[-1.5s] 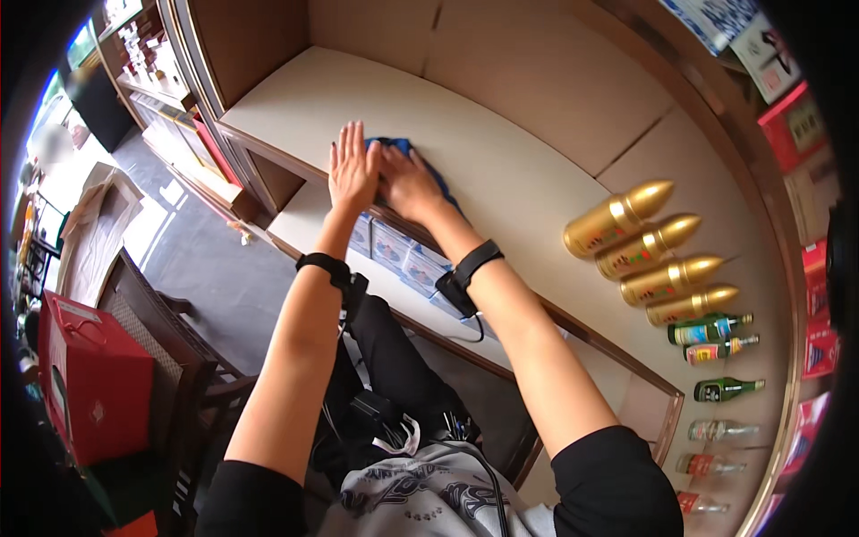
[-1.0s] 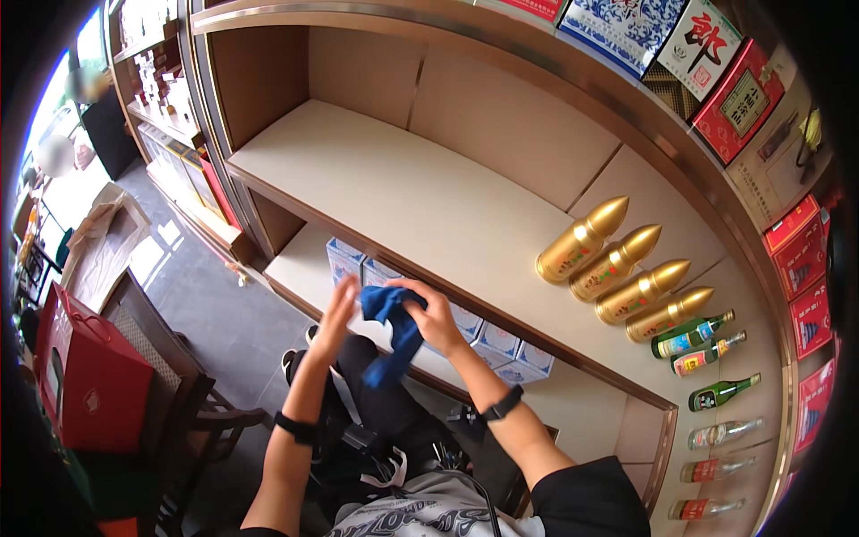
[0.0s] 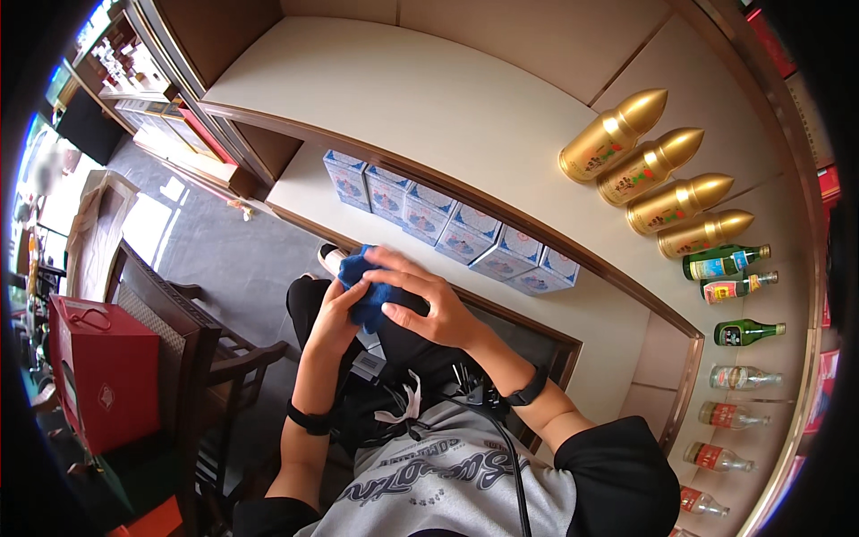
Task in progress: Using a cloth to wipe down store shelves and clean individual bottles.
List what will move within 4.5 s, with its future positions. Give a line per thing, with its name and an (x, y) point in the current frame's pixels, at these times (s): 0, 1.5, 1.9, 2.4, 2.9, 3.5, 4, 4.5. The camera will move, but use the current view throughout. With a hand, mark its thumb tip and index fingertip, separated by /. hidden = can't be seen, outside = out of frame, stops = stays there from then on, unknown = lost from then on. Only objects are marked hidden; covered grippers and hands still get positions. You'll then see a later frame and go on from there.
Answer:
blue cleaning cloth: (373, 290) (402, 154) (539, 194) (337, 110) (500, 181) (505, 149) stops
left hand: (361, 279)/(369, 262) (280, 325)/(286, 294) (280, 320)/(286, 287) (293, 335)/(295, 300) (294, 347)/(295, 314) (299, 402)/(303, 396) (316, 405)/(321, 404) (311, 459)/(316, 453)
right hand: (387, 317)/(366, 290) (402, 184)/(395, 155) (527, 195)/(535, 174) (333, 131)/(336, 109) (488, 176)/(493, 151) (493, 150)/(495, 133) (497, 144)/(499, 128) (496, 144)/(498, 128)

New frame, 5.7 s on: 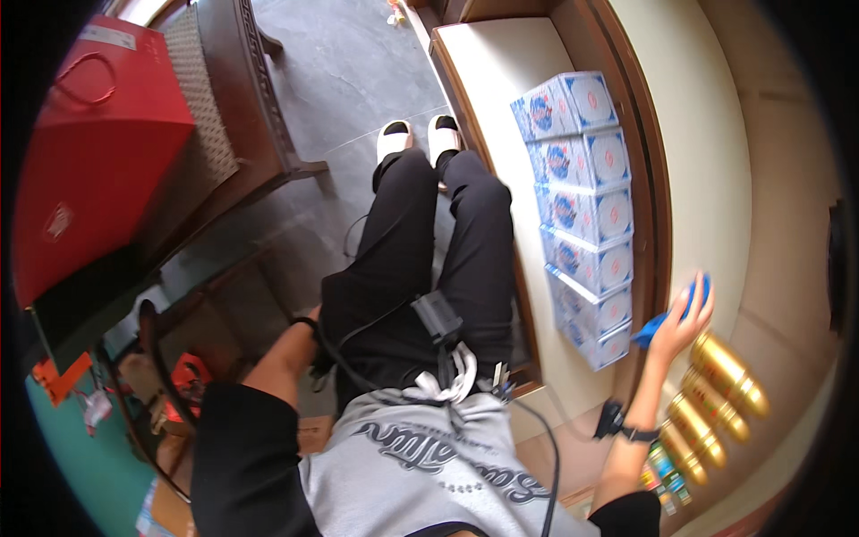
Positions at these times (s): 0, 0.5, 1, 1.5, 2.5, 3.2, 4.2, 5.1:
blue cleaning cloth: (685, 303) (691, 323) (686, 301) (648, 73) (697, 122) (696, 115) (666, 1) outside
left hand: (353, 287)/(360, 292) (373, 260)/(385, 269) (353, 247)/(363, 257) (314, 212)/(313, 192) (636, 21)/outside (632, 28)/outside outside outside
right hand: (687, 292)/(700, 274) (689, 324)/(700, 310) (680, 298)/(711, 298) (625, 73)/(665, 74) (704, 121)/(709, 116) (696, 110)/(708, 91) outside outside

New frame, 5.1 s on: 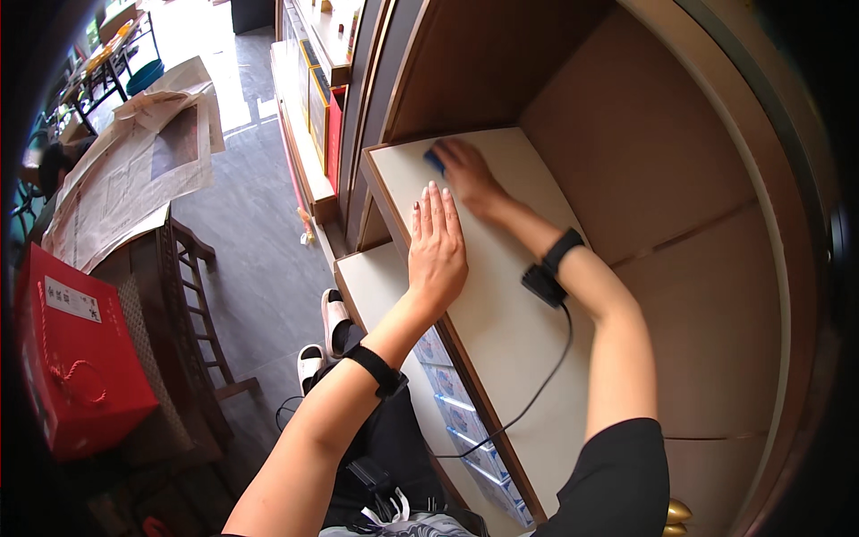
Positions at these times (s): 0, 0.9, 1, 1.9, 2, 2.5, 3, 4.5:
blue cleaning cloth: (435, 160) (485, 161) (519, 160) (599, 323) (598, 323) (486, 203) (445, 310) (569, 461)
left hand: (448, 238)/(443, 192) (450, 239)/(445, 193) (455, 238)/(449, 193) (450, 225)/(443, 186) (454, 225)/(447, 186) (450, 220)/(443, 181) (425, 206)/(419, 186) (555, 477)/(572, 471)
right hand: (454, 165)/(445, 141) (495, 176)/(487, 151) (513, 148)/(514, 132) (602, 313)/(614, 294) (599, 308)/(612, 289) (479, 211)/(485, 183) (446, 329)/(444, 302) (581, 526)/(587, 515)

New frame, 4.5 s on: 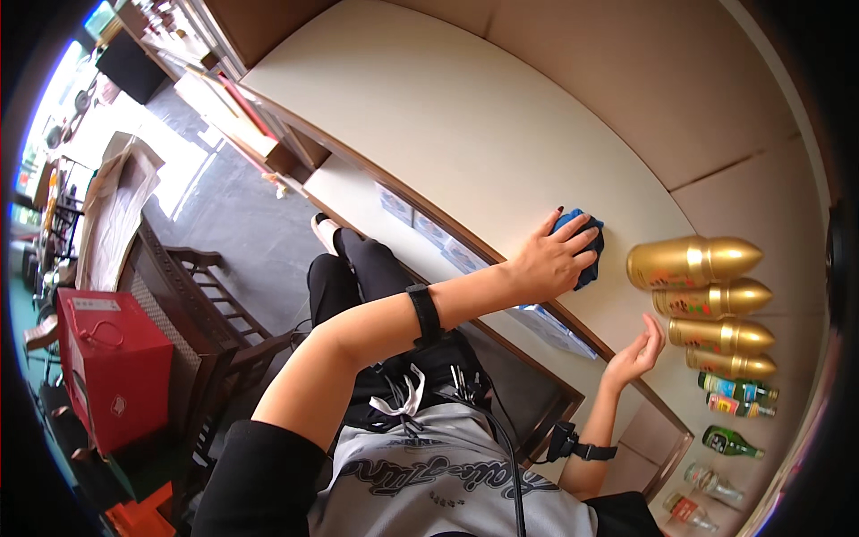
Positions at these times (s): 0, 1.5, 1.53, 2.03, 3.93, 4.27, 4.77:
blue cleaning cloth: (580, 244) (485, 226) (513, 246) (654, 347) (345, 190) (644, 136) (590, 110)
left hand: (575, 271)/(590, 256) (471, 224)/(470, 197) (496, 245)/(495, 218) (480, 269)/(513, 256) (252, 303)/(264, 278) (254, 311)/(263, 290) (267, 310)/(276, 291)
right hand: (646, 332)/(647, 315) (629, 336)/(657, 319) (611, 338)/(641, 314) (649, 340)/(663, 327) (373, 189)/(346, 176) (640, 134)/(647, 132) (557, 106)/(572, 96)

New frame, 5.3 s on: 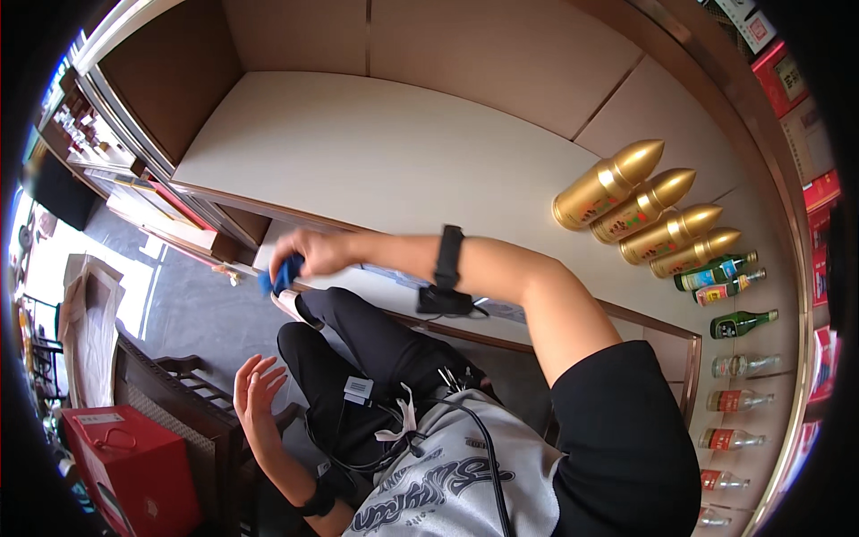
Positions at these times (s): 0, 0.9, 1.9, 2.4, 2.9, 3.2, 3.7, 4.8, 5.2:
blue cleaning cloth: (283, 273) (321, 270) (293, 160) (192, 163) (354, 151) (429, 160) (219, 147) (414, 231) (310, 195)
left hand: (254, 375)/(259, 358) (324, 324)/(310, 289) (314, 188)/(319, 165) (207, 167)/(204, 150) (388, 190)/(385, 162) (448, 198)/(455, 177) (242, 153)/(236, 136) (414, 271)/(437, 254) (315, 227)/(329, 210)
right hand: (304, 279)/(280, 281) (344, 281)/(321, 259) (472, 231)/(468, 207) (477, 237)/(469, 218) (470, 239)/(461, 218) unknown

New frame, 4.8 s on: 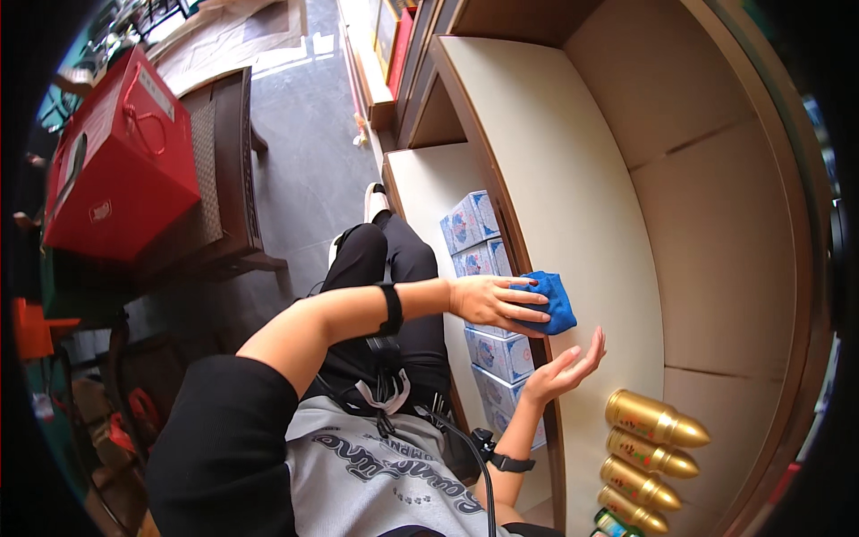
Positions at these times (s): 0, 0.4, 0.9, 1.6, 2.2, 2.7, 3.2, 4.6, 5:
blue cleaning cloth: (545, 303) (521, 193) (460, 48) (515, 230) (443, 59) (486, 203) (518, 373) (590, 366) (630, 379)
left hand: (512, 323)/(539, 334) (494, 211)/(522, 220) (460, 63)/(460, 39) (517, 265)/(515, 224) (447, 74)/(432, 54) (488, 209)/(481, 191) (532, 358)/(526, 353) (593, 366)/(614, 357) (633, 342)/(650, 333)
right hand: (582, 350)/(600, 333) (586, 357)/(606, 342) (586, 362)/(603, 346) (583, 354)/(599, 336) (578, 366)/(590, 347) (573, 353)/(591, 336) (521, 385)/(562, 359) (611, 377)/(619, 367) (652, 397)/(663, 387)

